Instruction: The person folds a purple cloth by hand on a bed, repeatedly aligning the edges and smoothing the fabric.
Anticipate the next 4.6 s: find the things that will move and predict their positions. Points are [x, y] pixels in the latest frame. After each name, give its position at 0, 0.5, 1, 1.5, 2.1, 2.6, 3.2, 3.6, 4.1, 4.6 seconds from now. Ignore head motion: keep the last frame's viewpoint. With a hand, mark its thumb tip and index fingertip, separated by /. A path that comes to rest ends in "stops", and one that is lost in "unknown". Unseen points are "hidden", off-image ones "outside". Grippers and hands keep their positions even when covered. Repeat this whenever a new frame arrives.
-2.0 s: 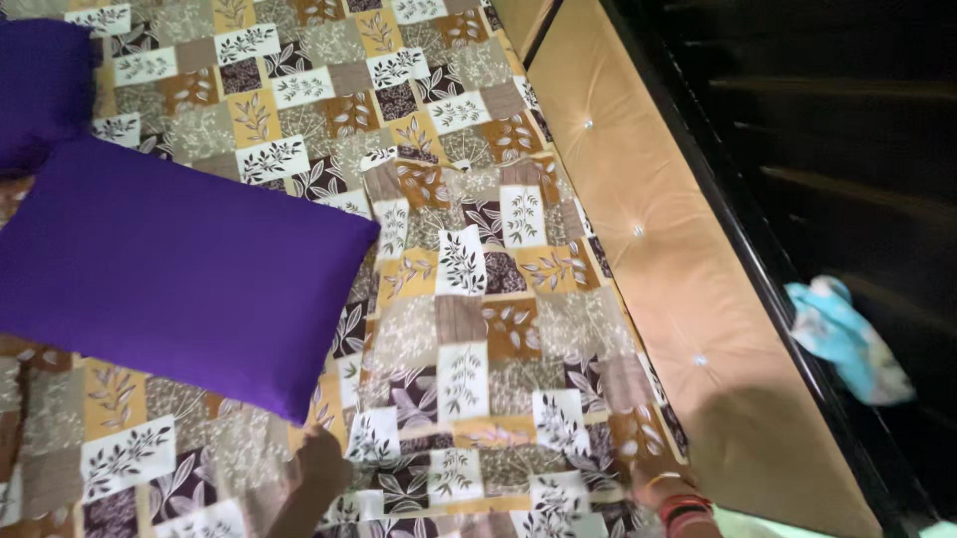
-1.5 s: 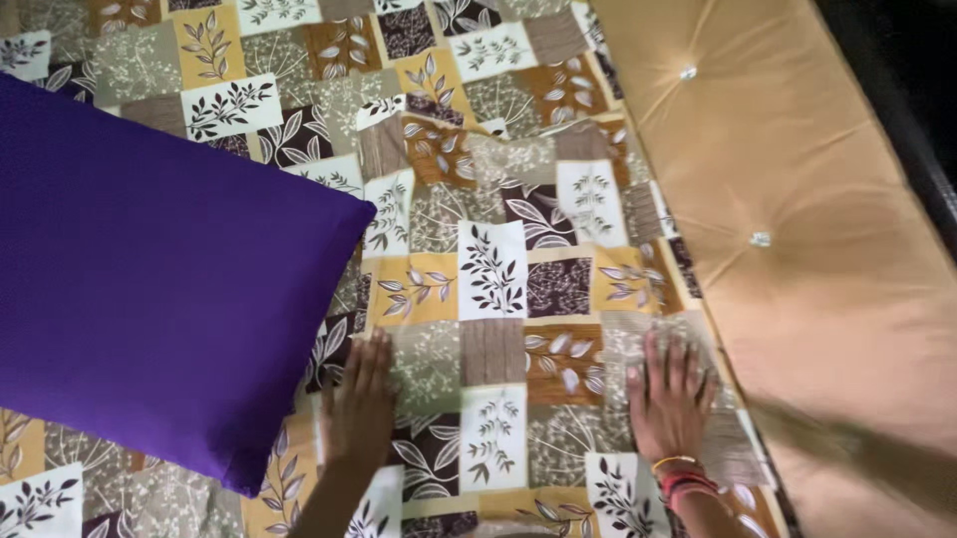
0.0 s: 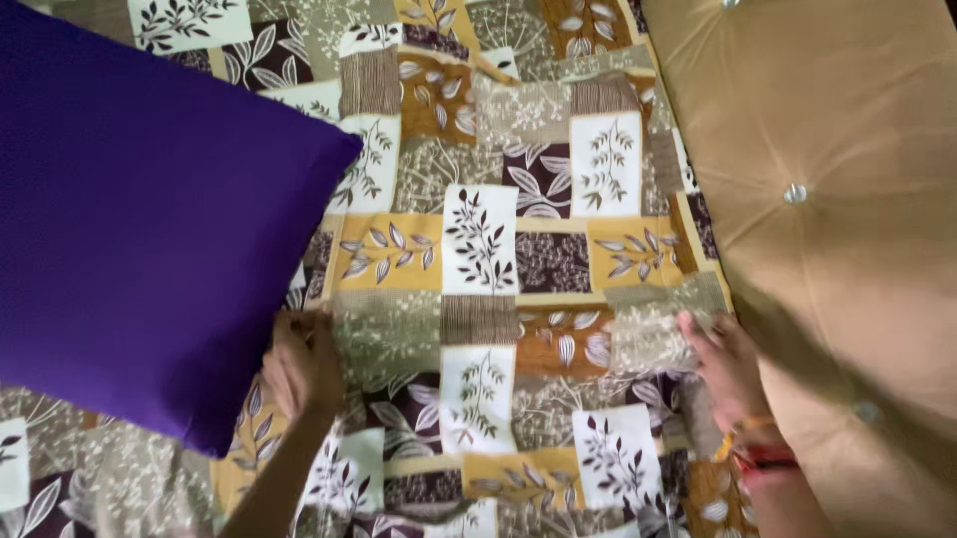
leaf-patterned pillowcase: [501, 291] [473, 284] [470, 280] [464, 292] [489, 296] [484, 349] [480, 366] [484, 348] [479, 326] [477, 286]
left hand: [317, 306]/[310, 326] [320, 310]/[300, 330] [270, 320]/[270, 339] [256, 362]/[273, 381] [265, 504]/[264, 452] [423, 245]/[400, 200] [373, 139]/[349, 116] [339, 143]/[330, 138] [396, 195]/[368, 160] [400, 186]/[389, 147]
right hand: [673, 317]/[684, 306] [605, 414]/[614, 400] [609, 413]/[628, 429] [582, 461]/[598, 458] outside [511, 291]/[525, 242] [613, 142]/[616, 165] [584, 127]/[611, 126] [559, 185]/[577, 151] [601, 210]/[623, 178]

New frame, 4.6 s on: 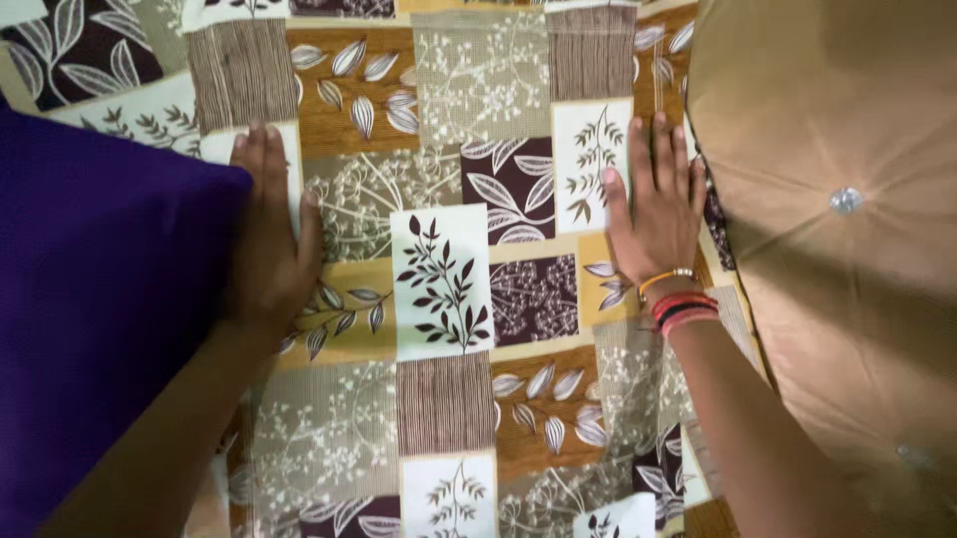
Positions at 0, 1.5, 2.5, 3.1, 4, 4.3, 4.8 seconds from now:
leaf-patterned pillowcase: [456, 321] outside outside outside outside outside outside
left hand: [308, 198]/[271, 131] [364, 493]/[329, 445] [208, 513]/[182, 508] outside [341, 497]/[324, 449] [310, 534]/[275, 476] outside/[295, 518]
right hand: [608, 174]/[636, 118] [496, 473]/[517, 420] [657, 464]/[689, 448] outside/[683, 530] outside outside outside

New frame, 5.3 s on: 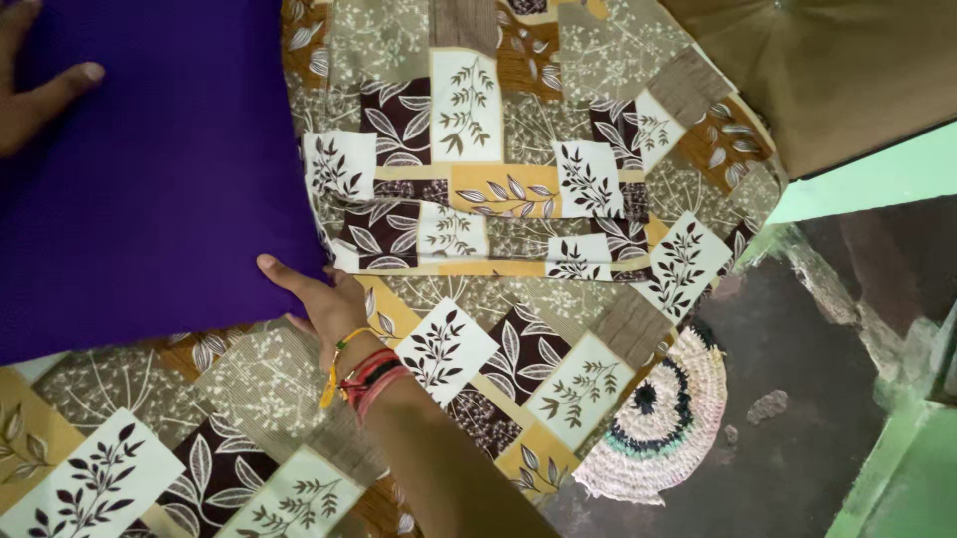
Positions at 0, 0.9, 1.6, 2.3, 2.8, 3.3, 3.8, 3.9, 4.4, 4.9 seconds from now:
purple pillow: [127, 164] [326, 362] [348, 368] [302, 327] [316, 358] [219, 354] [246, 339] [255, 336] [277, 321] [277, 321]
leaf-patterned pillowcase: [471, 67] [471, 67] [471, 75] [398, 54] [434, 68] [436, 61] [448, 70] [447, 65] [456, 62] [457, 63]
left hand: [99, 59]/[40, 1] [227, 254]/[204, 291] [315, 162]/[321, 173] [274, 63]/[258, 59] [264, 162]/[284, 137] [191, 106]/[174, 80] [317, 113]/[378, 98] [335, 126]/[386, 120] [359, 166]/[362, 126] [329, 101]/[314, 82]
right hand: [269, 258]/[293, 271] [584, 229]/[574, 235] [579, 247]/[556, 272] [546, 260]/[529, 280] [553, 287]/[522, 296] [443, 229]/[503, 252] [452, 221]/[518, 212] [445, 224]/[510, 211] [420, 192]/[430, 199] [370, 173]/[401, 145]

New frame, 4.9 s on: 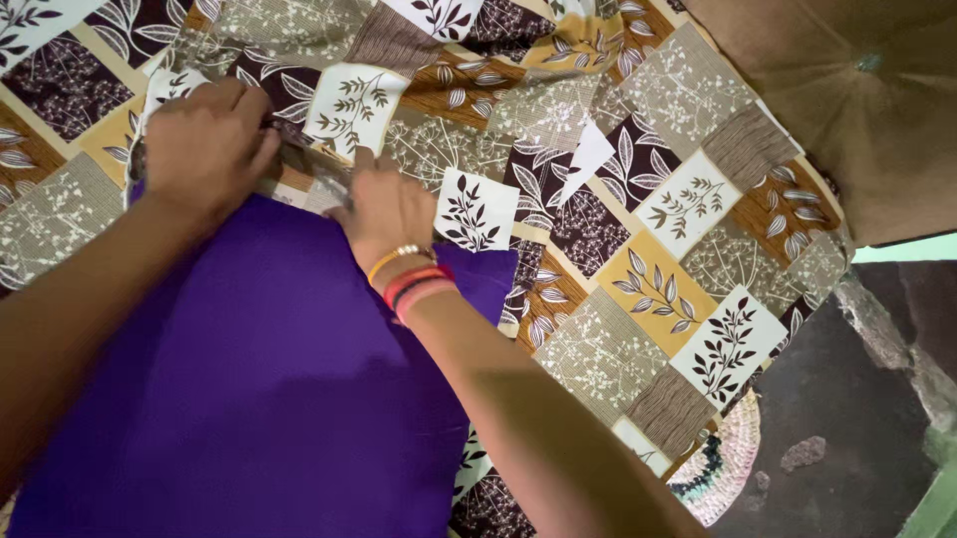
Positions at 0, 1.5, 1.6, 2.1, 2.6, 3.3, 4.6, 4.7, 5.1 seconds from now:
purple pillow: [269, 411] [256, 417] [257, 404] [261, 405] [263, 410] [238, 420] [228, 405] [225, 407] [225, 435]
leaf-patterned pillowcase: [411, 78] [384, 93] [383, 82] [393, 94] [393, 95] [379, 102] [365, 81] [363, 74] [357, 86]
left hand: [274, 137]/[251, 120] [79, 189]/[93, 193] [85, 219]/[98, 222] [195, 196]/[165, 159] [203, 185]/[196, 149] [133, 182]/[128, 166] [166, 181]/[139, 172] [157, 178]/[140, 156] [404, 253]/[372, 189]
right hand: [336, 215]/[364, 177] [257, 218]/[294, 218] [280, 198]/[315, 199] [286, 200]/[306, 172] [289, 202]/[303, 185] [213, 197]/[211, 193] [451, 193]/[472, 172] [456, 184]/[480, 175] [448, 194]/[463, 184]

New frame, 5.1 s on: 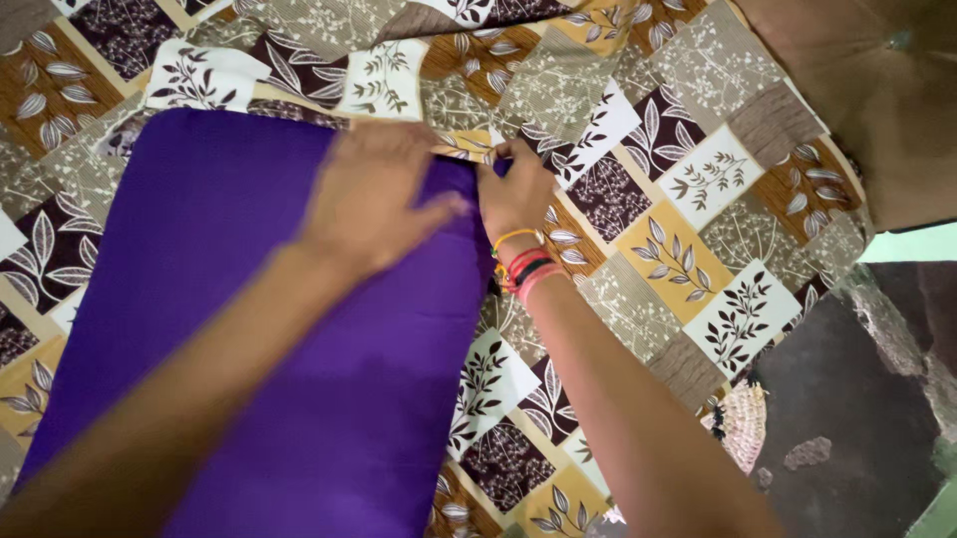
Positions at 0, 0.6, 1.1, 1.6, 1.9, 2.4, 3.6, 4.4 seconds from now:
purple pillow: [262, 366] [262, 346] [257, 363] [244, 382] [242, 377] [430, 361] [418, 350] [434, 367]
leaf-patterned pillowcase: [411, 52] [415, 53] [414, 82] [422, 87] [410, 81] [388, 42] [408, 29] [404, 48]
left hand: [443, 210]/[419, 146] [473, 207]/[477, 152] [455, 208]/[456, 163] [141, 126]/[117, 105] [117, 122]/[149, 151] [188, 207]/[227, 233] [191, 221]/[176, 195] [229, 273]/[232, 278]
right hand: [484, 165]/[499, 157] [525, 193]/[525, 186] [486, 248]/[497, 244] [480, 270]/[480, 275] [455, 238]/[490, 230] [519, 143]/[541, 105] [525, 122]/[533, 110] [552, 211]/[547, 200]

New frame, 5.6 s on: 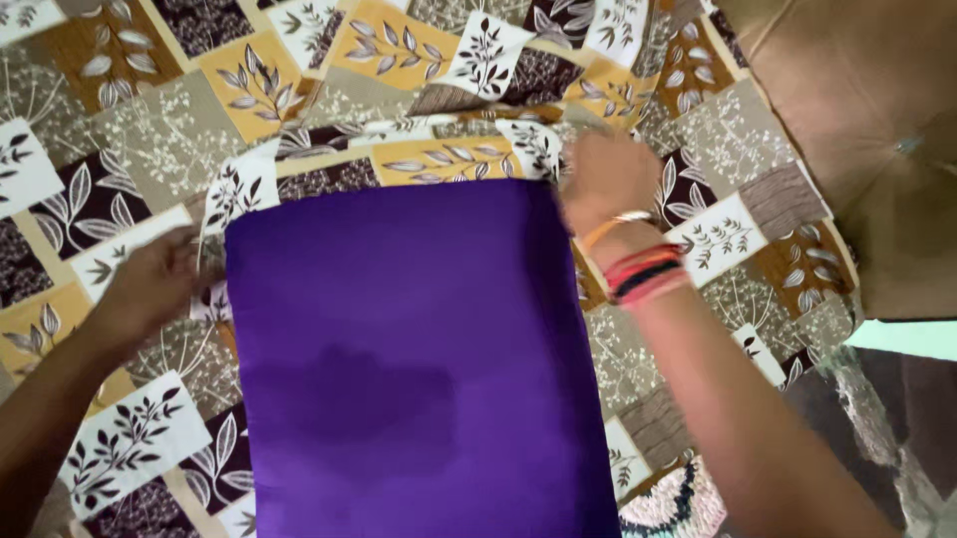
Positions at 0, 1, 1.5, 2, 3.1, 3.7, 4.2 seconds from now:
purple pillow: [419, 381] [409, 376] [403, 372] [417, 424] [429, 425] [428, 417] [427, 400]
leaf-patterned pillowcase: [441, 102] [423, 93] [392, 106] [382, 135] [394, 132] [392, 121] [386, 115]
left hand: [223, 269]/[223, 246] [208, 127]/[203, 123] [316, 256]/[294, 216] [209, 241]/[198, 206] [276, 330]/[284, 330] [281, 371]/[299, 354] [205, 316]/[194, 276]
right hand: [576, 174]/[583, 160] [262, 246]/[253, 242] [379, 182]/[375, 166] [427, 266]/[405, 245] [553, 227]/[536, 233] [564, 288]/[560, 290] [588, 187]/[592, 181]

